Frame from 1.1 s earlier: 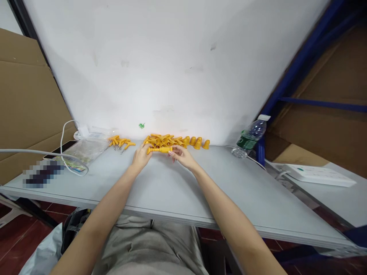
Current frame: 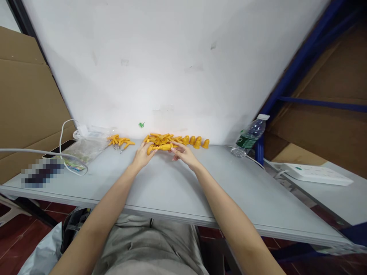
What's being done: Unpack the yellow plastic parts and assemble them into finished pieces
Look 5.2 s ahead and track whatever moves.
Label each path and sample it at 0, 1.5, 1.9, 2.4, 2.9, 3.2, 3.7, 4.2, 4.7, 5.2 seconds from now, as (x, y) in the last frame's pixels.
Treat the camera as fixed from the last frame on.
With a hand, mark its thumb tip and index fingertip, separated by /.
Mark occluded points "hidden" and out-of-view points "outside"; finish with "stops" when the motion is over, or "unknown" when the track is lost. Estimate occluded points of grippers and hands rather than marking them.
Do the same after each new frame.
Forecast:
yellow plastic sleeve: (197, 145) (197, 145) (197, 145) (197, 145) (201, 147) (201, 145) (178, 138) (160, 150) (158, 150) (162, 149)
yellow T-handle with metal screw: (130, 144) (130, 144) (130, 144) (130, 144) (130, 145) (132, 146) (132, 146) (141, 151) (144, 150) (145, 151)
left hand: (155, 150)/(154, 144) (153, 153)/(154, 142) (154, 155)/(156, 148) (129, 152)/(130, 148) (133, 149)/(136, 148) (131, 156)/(135, 151) (134, 148)/(136, 145) (141, 152)/(141, 151) (143, 152)/(147, 149) (147, 151)/(149, 147)
right hand: (169, 148)/(168, 142) (194, 138)/(196, 132) (192, 147)/(194, 145) (193, 151)/(195, 148) (193, 154)/(194, 152) (194, 151)/(194, 148) (177, 144)/(180, 137) (163, 155)/(160, 147) (162, 155)/(160, 147) (165, 152)/(162, 144)

